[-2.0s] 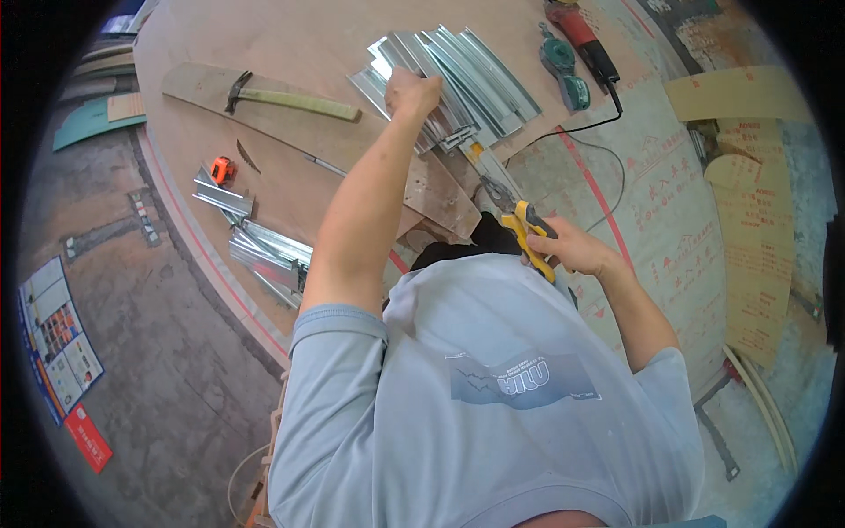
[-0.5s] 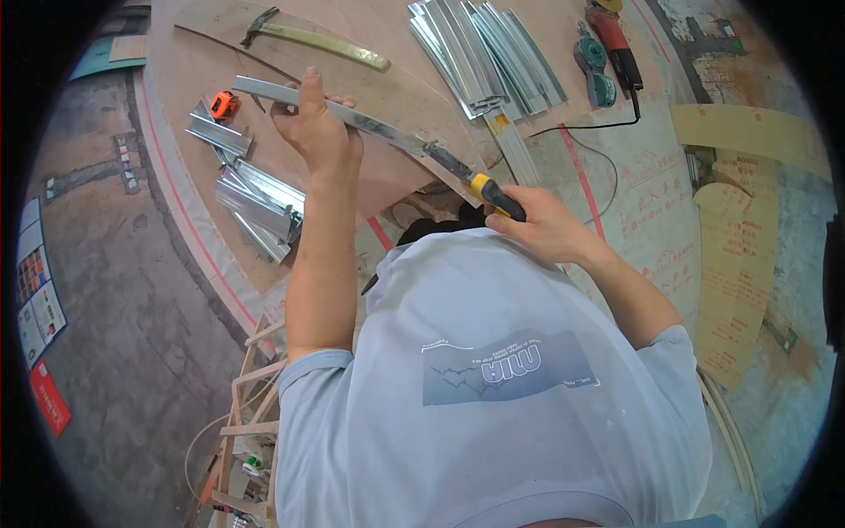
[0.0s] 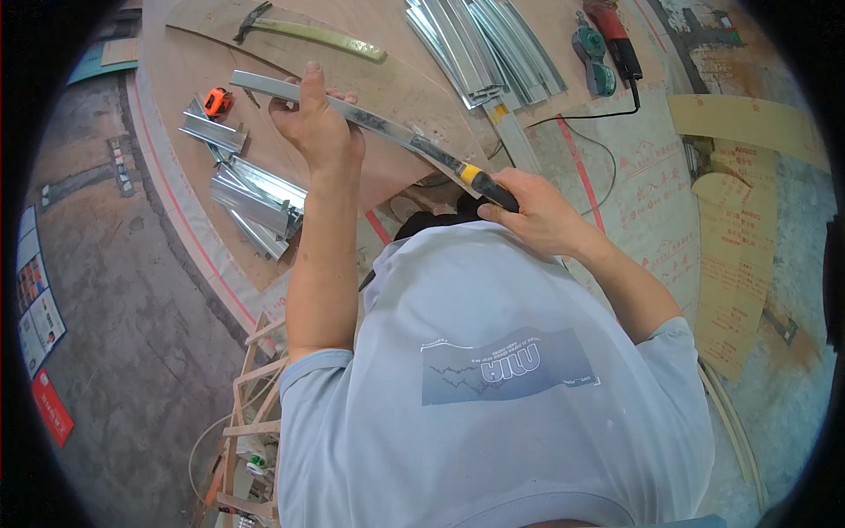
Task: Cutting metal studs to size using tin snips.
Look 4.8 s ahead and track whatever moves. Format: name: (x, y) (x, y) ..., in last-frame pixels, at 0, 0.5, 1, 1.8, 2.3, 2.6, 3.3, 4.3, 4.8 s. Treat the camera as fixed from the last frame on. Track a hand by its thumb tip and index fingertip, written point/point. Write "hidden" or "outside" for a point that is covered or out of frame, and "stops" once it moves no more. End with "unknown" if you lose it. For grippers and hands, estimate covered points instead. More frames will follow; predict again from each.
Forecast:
yellow and black pliers: (469, 174) (469, 174) (475, 164) (490, 182) (490, 187) (485, 215) (452, 169) (446, 169) (486, 146)
short metal stud: (335, 107) (337, 111) (356, 106) (338, 128) (347, 126) (414, 114) (375, 96) (356, 105) (328, 128)
left hand: (312, 70)/(297, 82) (312, 75)/(300, 89) (397, 88)/(339, 75) (271, 93)/(297, 77) (289, 80)/(312, 69) (432, 70)/(437, 67) (406, 64)/(386, 65) (369, 59)/(351, 69) (301, 78)/(335, 63)
right hand: (483, 213)/(491, 195) (483, 210)/(494, 196) (496, 197)/(515, 193) (516, 211)/(515, 215) (504, 214)/(519, 224) (509, 234)/(526, 237) (500, 167)/(474, 156) (485, 166)/(479, 164) (517, 160)/(504, 142)

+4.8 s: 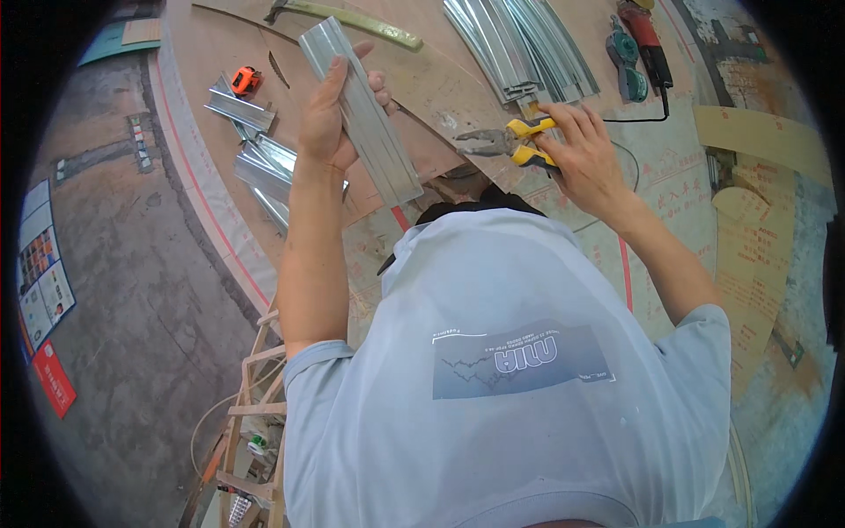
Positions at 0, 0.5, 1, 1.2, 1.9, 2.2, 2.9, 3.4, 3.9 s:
yellow and black pliers: (519, 141) (493, 159) (482, 157) (499, 151) (554, 171) (572, 179) (566, 151) (527, 160) (522, 168)
short metal stud: (363, 111) (378, 118) (355, 131) (315, 152) hidden hidden hidden hidden hidden
short metal stud: hidden hidden hidden hidden (473, 47) (476, 42) (451, 22) (409, 51) (405, 55)
left hand: (338, 59)/(372, 47) (351, 65)/(389, 55) (349, 85)/(355, 80) (306, 116)/(299, 118) (432, 53)/(442, 23) (485, 42)/(504, 39) outside (394, 13)/(391, 26) (396, 19)/(392, 27)
right hand: (548, 157)/(537, 138) (530, 155)/(520, 149) (517, 164)/(508, 150) (520, 175)/(515, 152) (559, 202)/(562, 180) (573, 207)/(577, 187) (566, 187)/(565, 183) (537, 205)/(539, 200) (528, 211)/(532, 203)

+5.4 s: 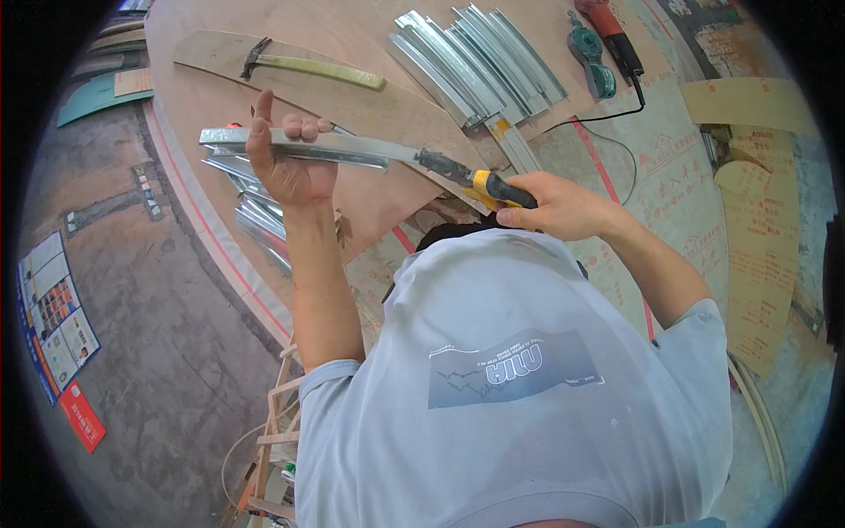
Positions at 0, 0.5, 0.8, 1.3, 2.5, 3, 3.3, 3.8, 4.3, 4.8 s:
yellow and black pliers: (477, 182) (476, 195) (473, 199) (479, 199) (520, 183) (549, 191) (540, 175) (500, 191) (495, 197) (494, 197)
short metal stud: (314, 147) (313, 161) (311, 166) (308, 175) (288, 193) stops
short metal stud: hidden hidden hidden hidden (428, 81) (425, 84) (449, 58) (368, 101) stops
left hand: (251, 128)/(268, 95) (247, 154)/(268, 104) (247, 158)/(265, 113) (248, 170)/(268, 119) (401, 105)/(407, 77) (430, 94)/(445, 87) (442, 84)/(427, 67) (354, 67)/(346, 76) (360, 76)/(348, 88) (361, 78)/(352, 84)
right hand: (497, 220)/(511, 216) (498, 233)/(499, 213) (496, 236)/(495, 215) (495, 227)/(495, 213) (530, 214)/(540, 210) (550, 217)/(562, 222) (541, 203)/(549, 207) (511, 231)/(515, 226) (502, 235)/(519, 231) (499, 234)/(517, 231)

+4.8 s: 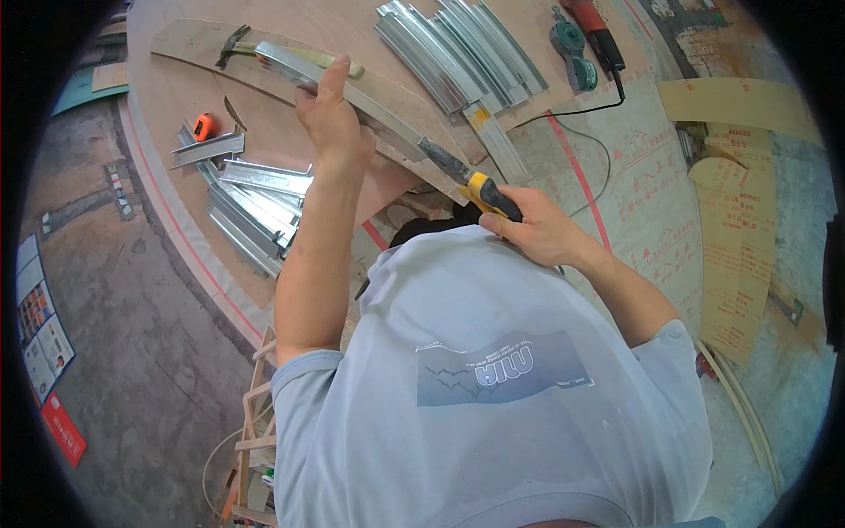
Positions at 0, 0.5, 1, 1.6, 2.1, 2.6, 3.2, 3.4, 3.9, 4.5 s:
yellow and black pliers: (474, 185) (464, 189) (468, 177) (459, 179) (461, 177) (476, 184) (488, 180) (499, 182) (510, 168) (497, 163)
short metal stud: (346, 91) (441, 63) (310, 111) (326, 93) (367, 26) (253, 156) (261, 177) stops
short metal stud: hidden hidden hidden hidden hidden hidden (413, 66) (416, 70) (413, 59) (383, 29)
left hand: (341, 61)/(331, 68) (454, 104)/(426, 79) (239, 93)/(261, 65) (233, 115)/(254, 69) (246, 118)/(266, 68) (265, 139)/(229, 137) (373, 84)/(384, 57) (409, 67)/(432, 55) (405, 74)/(419, 61) (403, 3)/(385, 12)
right hand: (480, 222)/(498, 220) (478, 219)/(493, 218) (482, 210)/(494, 215) (476, 217)/(484, 200) (475, 205)/(480, 197) (497, 212)/(507, 204) (502, 211)/(512, 205) (513, 213)/(522, 207) (519, 198)/(524, 196) (503, 199)/(509, 200)

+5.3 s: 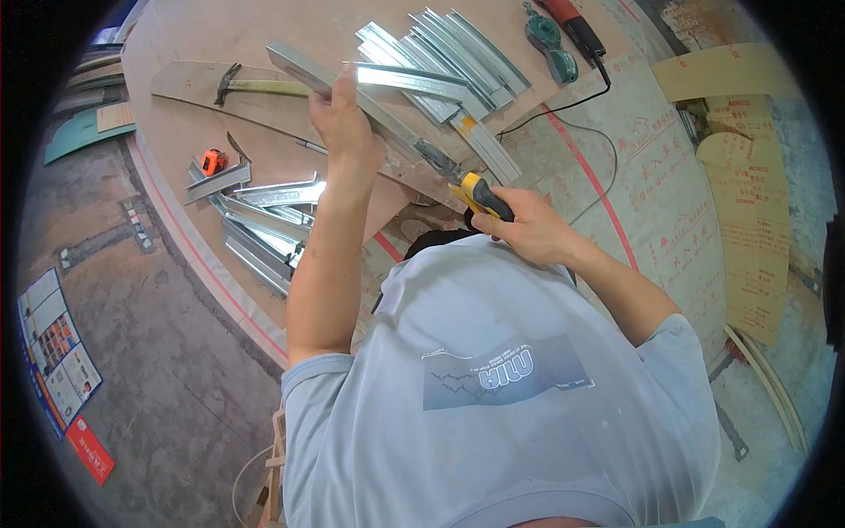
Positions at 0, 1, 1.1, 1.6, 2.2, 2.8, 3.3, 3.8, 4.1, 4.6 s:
yellow and black pliers: (466, 186) (464, 191) (462, 189) (459, 186) (455, 197) (467, 187) (481, 190) (493, 180) (507, 179) (475, 172)
short metal stud: (347, 99) (445, 66) (390, 68) (302, 140) (296, 155) (447, 156) (257, 228) hidden hidden hidden
short metal stud: (412, 81) (412, 81) (412, 81) (412, 81) (412, 81) (412, 81) (412, 81) (402, 80) (406, 71) (346, 61)
left hand: (348, 68)/(346, 65) (448, 116)/(418, 100) (415, 107)/(386, 94) (264, 114)/(269, 97) (251, 141)/(263, 118) (432, 156)/(417, 123) (245, 200)/(216, 214) (383, 98)/(395, 68) (396, 84)/(403, 63) (354, 93)/(339, 84)
right hand: (473, 222)/(487, 219) (476, 220)/(492, 225) (478, 222)/(495, 226) (475, 216)/(489, 217) (475, 231)/(480, 217) (476, 207)/(480, 201) (499, 215)/(512, 210) (504, 204)/(514, 202) (513, 205)/(524, 207) (489, 208)/(493, 205)

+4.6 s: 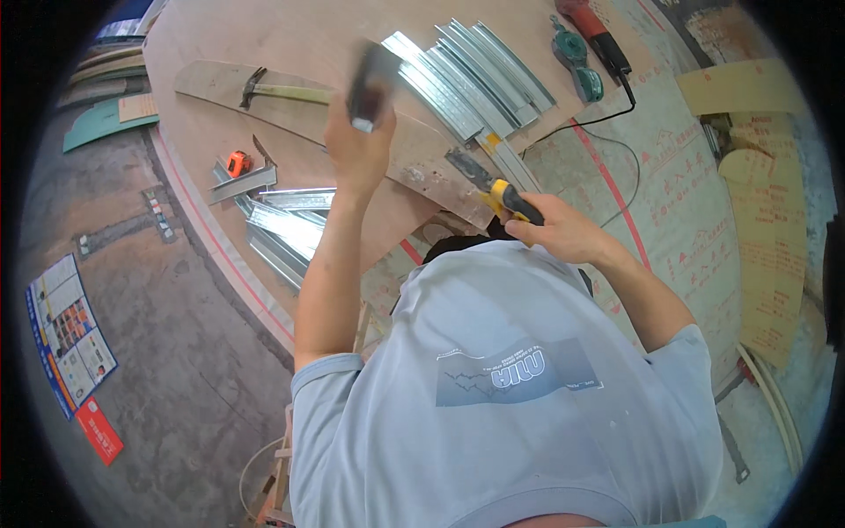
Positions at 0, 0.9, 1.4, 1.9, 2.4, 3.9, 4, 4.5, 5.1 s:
yellow and black pliers: (498, 193) (500, 195) (494, 195) (497, 193) (494, 177) (495, 234) (489, 249) (488, 195) (454, 207)
short metal stud: (372, 86) (361, 116) (352, 133) (353, 136) (374, 152) (366, 159) (405, 160) (381, 149) (356, 155)
left hand: (380, 108)/(366, 100) (316, 120)/(270, 106) (354, 104)/(338, 111) (356, 106)/(342, 114) (412, 136)/(382, 123) (344, 114)/(379, 92) (409, 119)/(447, 105) (419, 116)/(416, 121) (384, 107)/(373, 118)
right hand: (509, 230)/(513, 226) (509, 235)/(524, 221) (501, 233)/(518, 221) (505, 226)/(520, 217) (518, 210)/(526, 202) (506, 257)/(523, 264) (509, 266)/(528, 269) (525, 212)/(514, 196) (494, 200)/(488, 196)

